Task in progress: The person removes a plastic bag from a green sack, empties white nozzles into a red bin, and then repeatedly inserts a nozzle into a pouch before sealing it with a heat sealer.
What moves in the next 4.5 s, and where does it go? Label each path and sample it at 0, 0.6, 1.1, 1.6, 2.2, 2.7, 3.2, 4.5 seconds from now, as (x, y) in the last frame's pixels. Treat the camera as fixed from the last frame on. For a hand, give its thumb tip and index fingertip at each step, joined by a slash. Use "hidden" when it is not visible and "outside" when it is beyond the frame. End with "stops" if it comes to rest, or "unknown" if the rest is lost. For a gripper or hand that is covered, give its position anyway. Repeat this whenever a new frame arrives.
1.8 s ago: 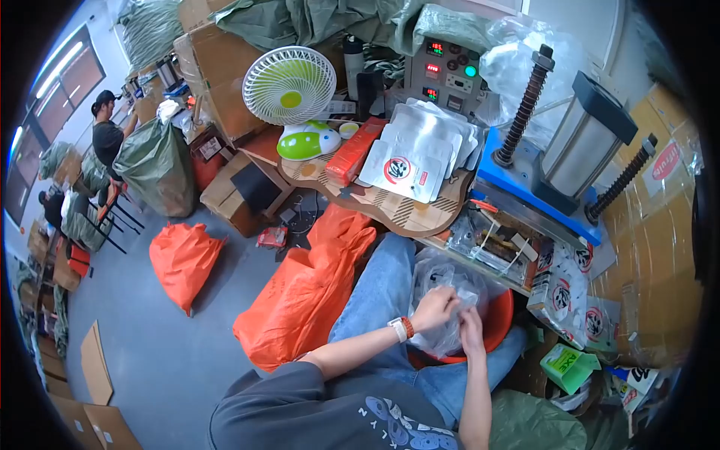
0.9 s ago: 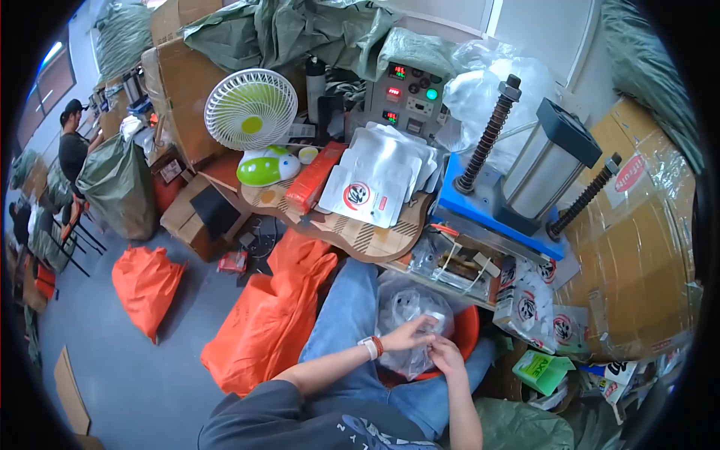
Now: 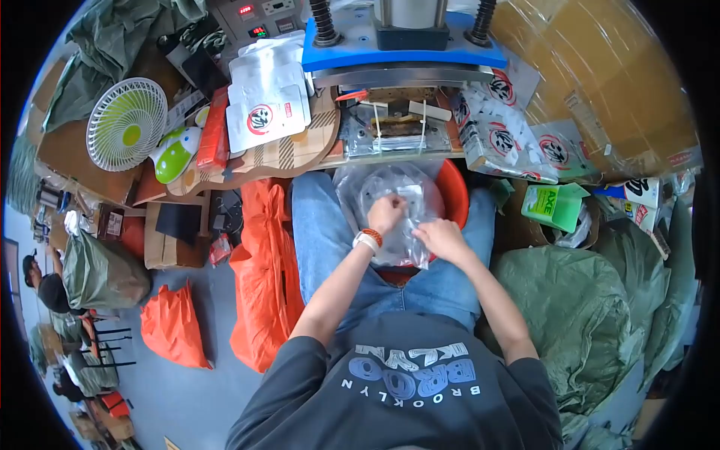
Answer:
clear plastic bag full of pouches: (390, 214) (546, 313) (593, 356) hidden (625, 379) (592, 400) (630, 382) hidden
large green woven sack: (562, 321) (562, 321) (562, 321) (562, 321) (598, 393) (597, 384) (601, 376) (597, 345)
left hand: (405, 204)/(401, 201) (369, 190)/(373, 183) (455, 184)/(472, 176) (608, 382)/(615, 365) (556, 353)/(594, 330) (551, 384)/(610, 339) (575, 397)/(633, 370) (618, 349)/(646, 310)
right hand: (417, 234)/(423, 235) (421, 306)/(432, 311) unknown

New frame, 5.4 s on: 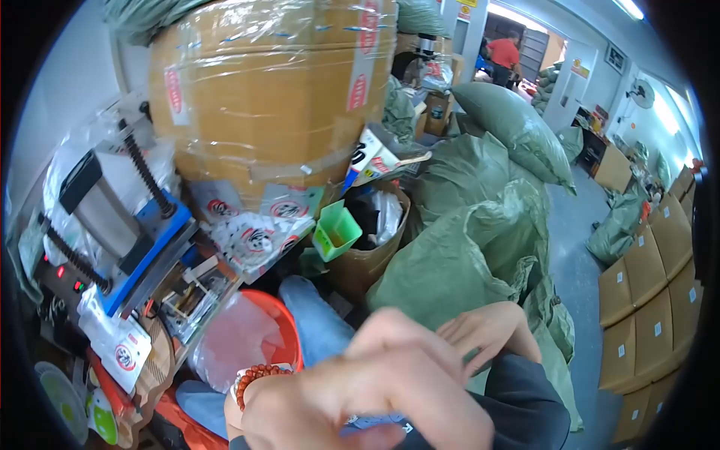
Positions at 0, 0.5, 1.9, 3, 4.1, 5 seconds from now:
empty clear plastic bag: (238, 343) (238, 343) (252, 356) (248, 366) (264, 336) (265, 341)
left hand: (411, 400)/(384, 402) outside (205, 375)/(204, 383) (200, 345)/(196, 346) (202, 363)/(201, 354) (203, 365)/(201, 358)
right hand: (462, 381)/(429, 373) (278, 327)/(279, 301) (275, 295)/(265, 282) (283, 405)/(277, 405) (156, 274)/(151, 272) (144, 339)/(139, 336)

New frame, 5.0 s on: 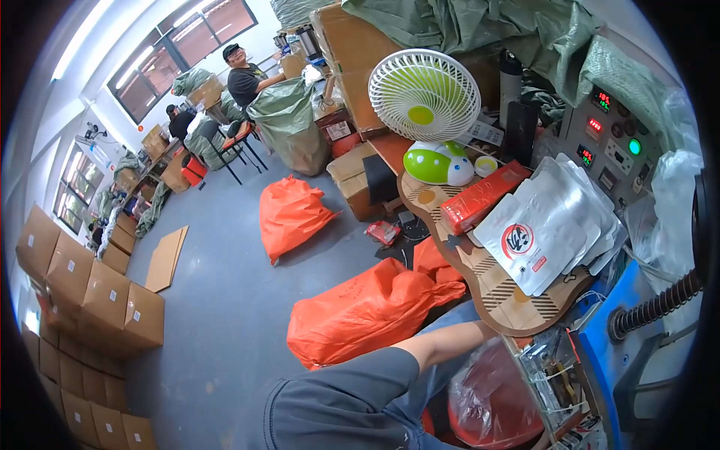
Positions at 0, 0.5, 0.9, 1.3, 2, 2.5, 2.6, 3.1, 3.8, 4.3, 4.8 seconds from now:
stack of silver printed pouches: hidden hidden hidden hidden hidden hidden hidden hidden (400, 355) (436, 427) (439, 441)
left hand: (495, 303)/(504, 301) (506, 312)/(513, 310) (515, 309)/(522, 306) (510, 356)/(521, 340) (347, 307)/(348, 288) (342, 322)/(347, 316) (380, 301)/(384, 295) (387, 300)/(392, 297) (351, 378)/(359, 357) (373, 436)/(425, 360) outside/(423, 418)
right hand: (536, 263)/(539, 251) (542, 302)/(549, 291) (557, 361)/(566, 354) (552, 423)/(561, 421) (373, 344)/(368, 328) (370, 349)/(366, 340) (368, 348)/(365, 339) (507, 254)/(519, 254) (418, 416)/(415, 402) outside outside

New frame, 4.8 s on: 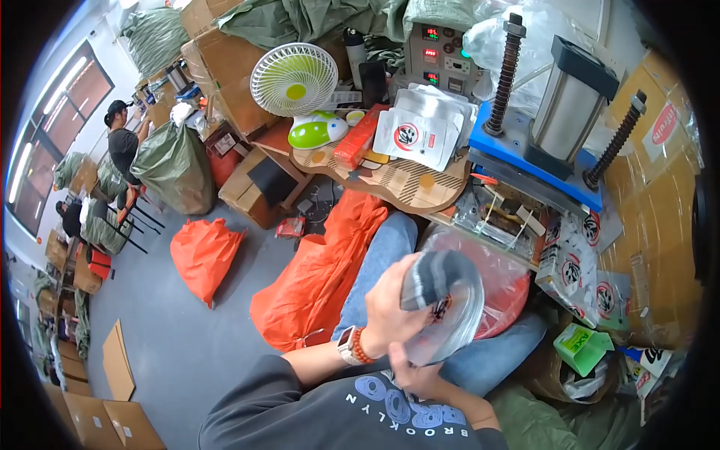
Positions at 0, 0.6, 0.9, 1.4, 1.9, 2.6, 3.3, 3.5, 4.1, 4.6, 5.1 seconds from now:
empty clear plastic bag: (478, 276) (478, 276) (478, 276) (478, 276) (478, 276) (465, 282) stops
large orange woven sack: (313, 287) (313, 287) (313, 287) (313, 287) (313, 287) (313, 287) (296, 276) (314, 286) (316, 278) (310, 261) (354, 276)
stack of silver printed pouches: (444, 304) (405, 329) (391, 291) (369, 309) (387, 293) (425, 125) (413, 134) stops
stack of silver printed pouches: hidden hidden hidden hidden hidden hidden hidden hidden hidden (315, 289) (408, 265)
left hand: (438, 294)/(411, 253) (409, 313)/(410, 281) (379, 275)/(388, 258) (359, 274)/(372, 263) (338, 269)/(368, 240) (415, 119)/(396, 103) (286, 260)/(283, 258) (298, 271)/(299, 268) (337, 290)/(335, 280) (304, 275)/(306, 273) (329, 244)/(364, 235)
right hand: (405, 344)/(445, 311) (449, 339)/(440, 341) (583, 410)/(566, 410) (568, 355)/(573, 338) (428, 292)/(412, 267) (444, 288)/(436, 280) (338, 286)/(332, 276) (343, 290)/(342, 287) (335, 284)/(327, 267) (325, 270)/(332, 250) (411, 294)/(414, 267)

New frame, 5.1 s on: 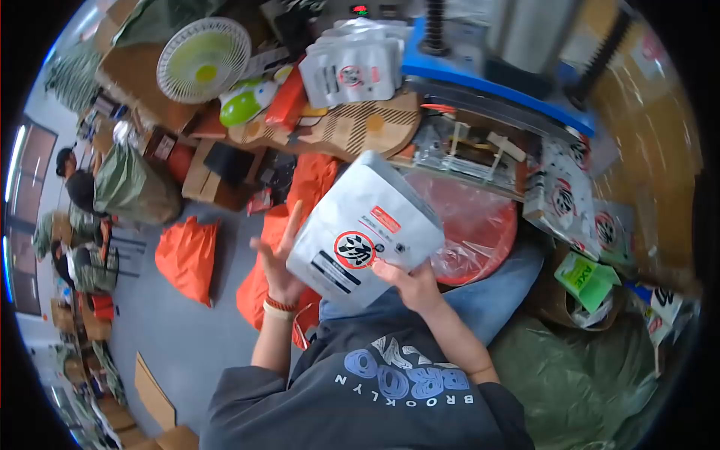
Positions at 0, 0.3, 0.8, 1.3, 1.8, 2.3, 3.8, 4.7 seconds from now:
stack of silver printed pouches: (363, 234) (416, 255) (434, 326) (294, 280) (365, 282) (432, 276) (355, 84) (367, 87)
left hand: (269, 235)/(310, 207) (369, 245)/(378, 230) (403, 287)/(415, 274) (335, 244)/(350, 246) (392, 250)/(405, 254) (386, 250)/(371, 221) (378, 100)/(363, 73) (420, 215)/(439, 202)
right hand: (373, 269)/(372, 233) (449, 279)/(424, 246) (443, 310)/(428, 289) (604, 324)/(602, 330) (600, 291)/(606, 292) (453, 296)/(441, 246) (558, 179)/(566, 159) (486, 242)/(489, 222)

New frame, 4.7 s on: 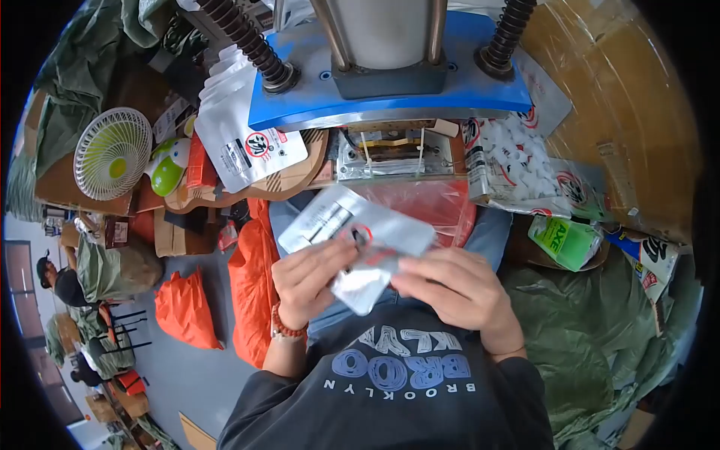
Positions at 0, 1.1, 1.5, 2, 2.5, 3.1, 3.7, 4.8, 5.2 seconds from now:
silver pouch with red logo: (356, 242) (392, 189) (392, 189) hidden hidden hidden hidden hidden hidden
silver pouch with red logo: hidden (281, 179) (349, 235) (394, 196) (397, 197) (397, 197) hidden hidden hidden
silver pouch with red logo: hidden hidden hidden hidden (268, 160) (375, 288) (396, 197) hidden hidden
silver pouch with red logo: hidden hidden hidden hidden hidden hidden hidden (396, 223) (397, 195)
small white plastic nozzle: hidden hidden (401, 252) (391, 134) (391, 139) (390, 149) hidden hidden hidden
small white plastic nozzle: hidden hidden hidden hidden (512, 190) (425, 322) hidden hidden hidden
left hand: (340, 261)/(352, 245) (288, 202)/(282, 182) (338, 262)/(352, 250) (382, 180)/(389, 182) (303, 198)/(280, 163) (377, 297)/(377, 284) (372, 165)/(375, 165) (383, 202)/(391, 201) (361, 165)/(358, 162)
right hand: (408, 282)/(402, 268) (509, 214)/(510, 195) (415, 278)/(407, 266) (513, 202)/(533, 168) (506, 203)/(509, 185) (417, 323)/(420, 299) (493, 190)/(498, 182) (465, 217)/(486, 179) (504, 200)/(505, 188)

